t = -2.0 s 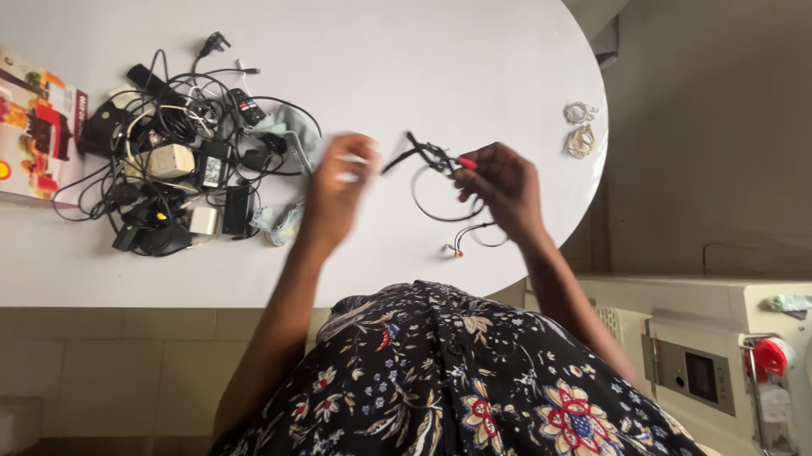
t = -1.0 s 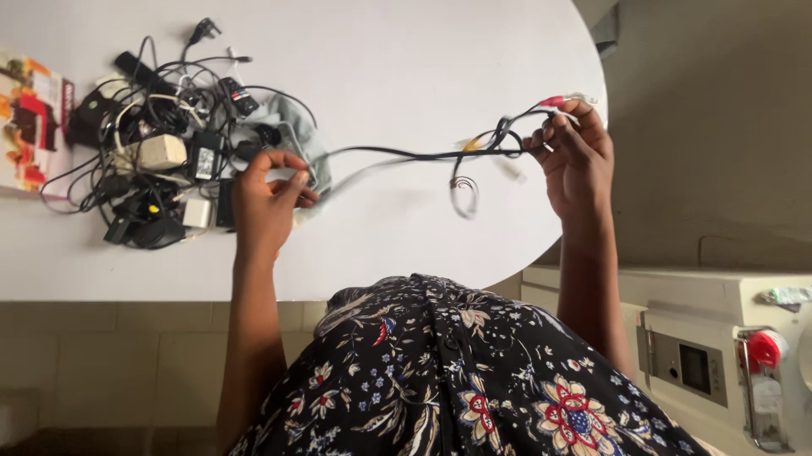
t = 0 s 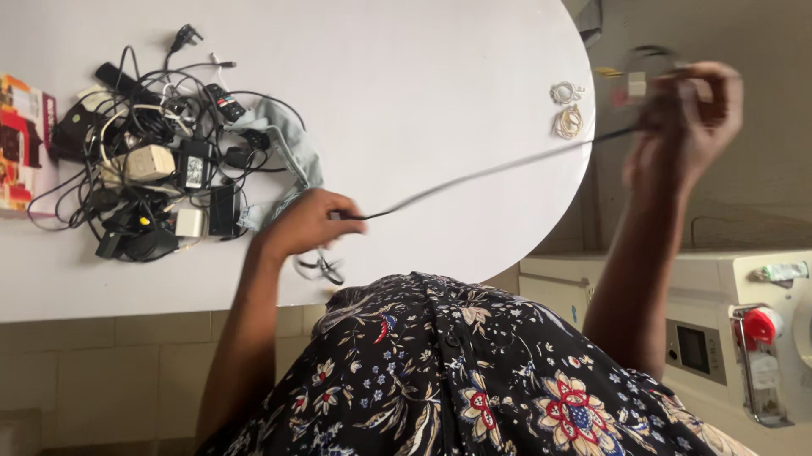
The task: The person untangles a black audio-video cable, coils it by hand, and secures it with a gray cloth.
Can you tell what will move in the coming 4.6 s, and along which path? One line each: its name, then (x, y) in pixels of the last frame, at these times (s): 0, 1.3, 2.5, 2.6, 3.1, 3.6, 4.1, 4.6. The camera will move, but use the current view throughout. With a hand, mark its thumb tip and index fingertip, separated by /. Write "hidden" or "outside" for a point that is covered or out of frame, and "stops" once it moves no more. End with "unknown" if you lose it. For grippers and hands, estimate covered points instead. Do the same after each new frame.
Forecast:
black audio-video cable with colored plugs: (488, 171) (400, 141) (478, 171) (463, 183) (439, 230) (375, 203) (342, 165) (342, 165)
left hand: (358, 232)/(355, 229) (301, 158)/(307, 170) (216, 168)/(221, 191) (208, 180)/(209, 200) (344, 151)/(357, 158) (330, 176)/(320, 152) (315, 234)/(313, 225) (259, 198)/(258, 183)
right hand: (671, 75)/(691, 75) (513, 145)/(511, 129) (792, 98)/(759, 99) (792, 98)/(758, 104) (482, 152)/(467, 154) (445, 190)/(440, 174) (385, 194)/(373, 186) (342, 138)/(334, 117)

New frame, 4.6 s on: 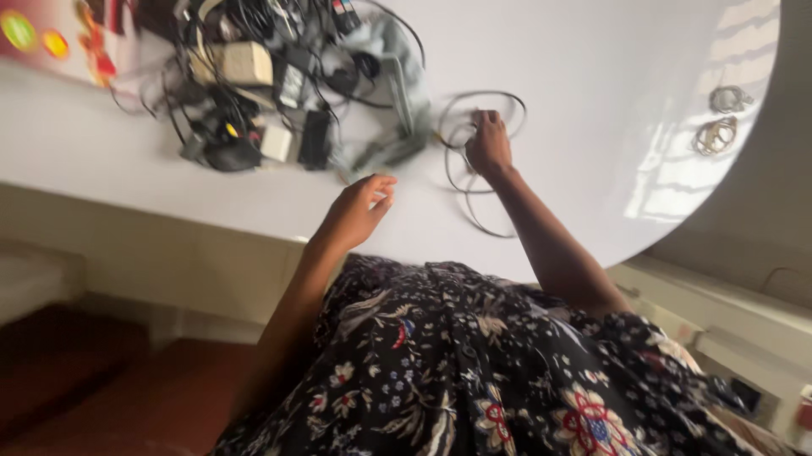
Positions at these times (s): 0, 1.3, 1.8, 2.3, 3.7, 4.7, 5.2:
gray denim cloth: (400, 108) (505, 163) (573, 235) (616, 225) (558, 211) (576, 174) (573, 173)
left hand: (392, 200)/(393, 181) (483, 195)/(496, 173) (532, 185)/(532, 186) (546, 224)/(546, 206) (535, 204)/(524, 173) (526, 200)/(519, 161) (553, 189)/(542, 154)
right hand: (476, 135)/(474, 109) (507, 203)/(517, 168) (680, 213)/(674, 188) (657, 234)/(704, 170) (592, 210)/(610, 209) (598, 196)/(636, 168) (577, 196)/(585, 158)

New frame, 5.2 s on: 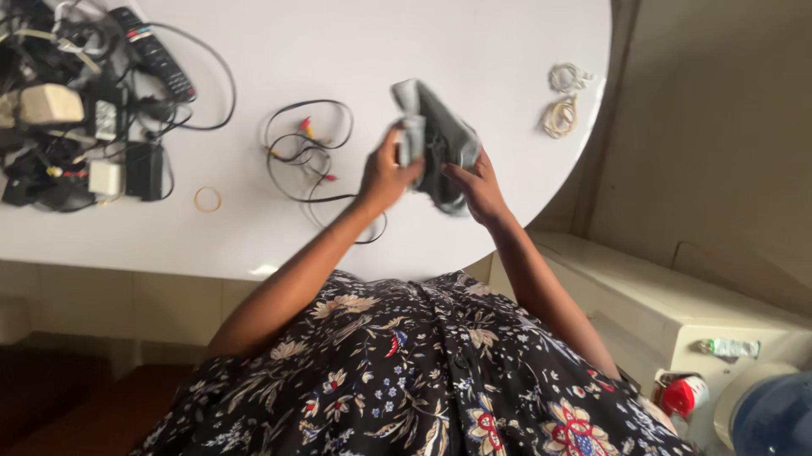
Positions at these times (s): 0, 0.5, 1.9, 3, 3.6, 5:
black audio-video cable with colored plugs: (311, 158) (313, 154) (375, 167) (316, 161) (356, 177) (284, 242)
gray denim cloth: (438, 146) (422, 178) (434, 199) (456, 201) (464, 218) (567, 197)
left hand: (421, 164)/(410, 130) (362, 230)/(374, 211) (352, 162)/(355, 169) (270, 222)/(242, 176) (305, 198)/(291, 220) (337, 223)/(336, 233)
right hand: (445, 169)/(452, 130) (422, 167)/(428, 153) (490, 241)/(468, 163) (469, 147)/(466, 172) (452, 175)/(464, 187) (583, 145)/(566, 121)

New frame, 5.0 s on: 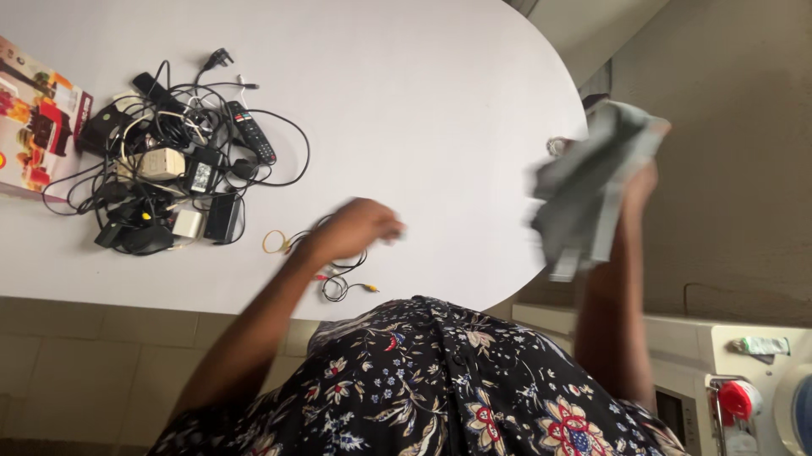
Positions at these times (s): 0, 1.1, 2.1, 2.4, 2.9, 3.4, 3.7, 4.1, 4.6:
black audio-video cable with colored plugs: (337, 263) (310, 185) (373, 195) (371, 204) (417, 256) (372, 194) (375, 199) (384, 239) (414, 277)
gray denim cloth: (590, 187) (540, 211) (485, 209) (522, 204) (441, 193) (491, 219) (521, 205) (547, 216) (472, 217)
left hand: (400, 224)/(396, 237) (288, 177)/(296, 197) (378, 194)/(384, 211) (361, 204)/(363, 220) (437, 196)/(432, 195) (344, 183)/(359, 197) (323, 191)/(334, 200) (408, 179)/(403, 150) (445, 206)/(460, 199)
right hand: (597, 142)/(579, 130) (563, 179)/(554, 184) (499, 172)/(495, 188) (554, 161)/(543, 190) (467, 183)/(457, 175) (502, 183)/(497, 187) (548, 164)/(540, 177) (591, 166)/(567, 175) (489, 169)/(475, 176)

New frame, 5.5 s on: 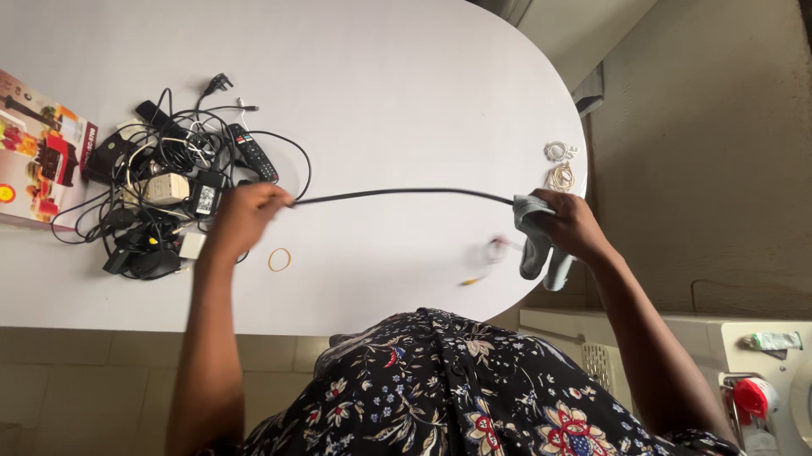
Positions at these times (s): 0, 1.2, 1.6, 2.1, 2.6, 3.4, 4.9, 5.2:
black audio-video cable with colored plugs: (400, 191) (400, 219) (395, 209) (414, 215) (377, 232) (312, 261) (382, 254) (362, 238)
gray denim cloth: (538, 238) (464, 229) (506, 215) (495, 232) (511, 230) (575, 240) (526, 242) (573, 214)
left hand: (287, 196)/(288, 195) (401, 213)/(402, 194) (340, 217)/(349, 225) (383, 195)/(392, 177) (351, 228)/(355, 240) (276, 232)/(283, 236) (378, 228)/(374, 222) (367, 175)/(377, 171)
right hand: (527, 215)/(526, 209) (448, 228)/(443, 214) (491, 210)/(486, 195) (475, 223)/(470, 208) (495, 217)/(490, 203) (574, 229)/(564, 207) (529, 231)/(532, 221) (605, 209)/(602, 197)

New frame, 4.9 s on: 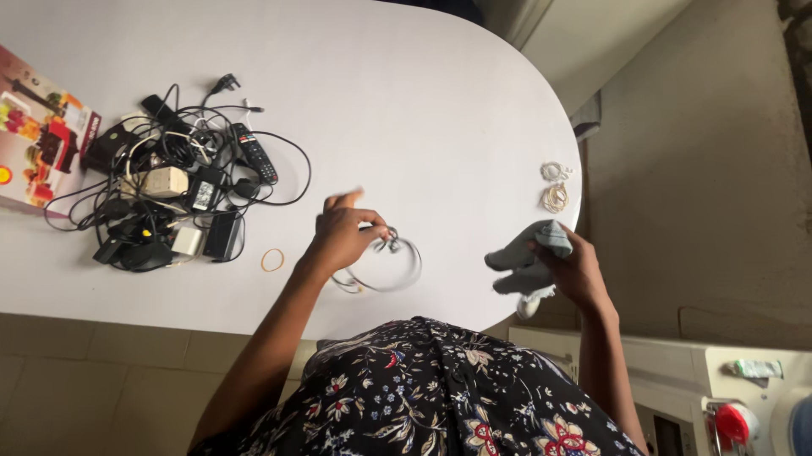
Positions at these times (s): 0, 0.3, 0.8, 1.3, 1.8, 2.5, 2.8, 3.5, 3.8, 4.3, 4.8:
black audio-video cable with colored plugs: (387, 260) (370, 242) (368, 238) (348, 254) (311, 281) (344, 237) (373, 232) (398, 244) (386, 236) (402, 241) (352, 237)
gray denim cloth: (530, 258) (578, 234) (469, 207) (450, 217) (428, 231) (434, 209) (441, 210) (503, 261) (451, 236) (501, 231) (439, 242)
left hand: (385, 233)/(381, 227) (381, 181)/(390, 177) (462, 261)/(465, 259) (425, 277)/(434, 260) (390, 218)/(403, 221) (425, 234)/(431, 216) (430, 264)/(432, 259) (402, 205)/(411, 195) (442, 241)/(444, 239) (408, 263)/(396, 272) (420, 210)/(418, 206)
right hand: (533, 248)/(537, 238) (610, 232)/(607, 220) (476, 200)/(453, 204) (459, 199)/(440, 195) (420, 253)/(421, 226) (453, 217)/(430, 204) (437, 215)/(448, 196) (551, 246)/(520, 230) (463, 225)/(457, 207) (531, 219)/(522, 212) (466, 220)/(440, 218)

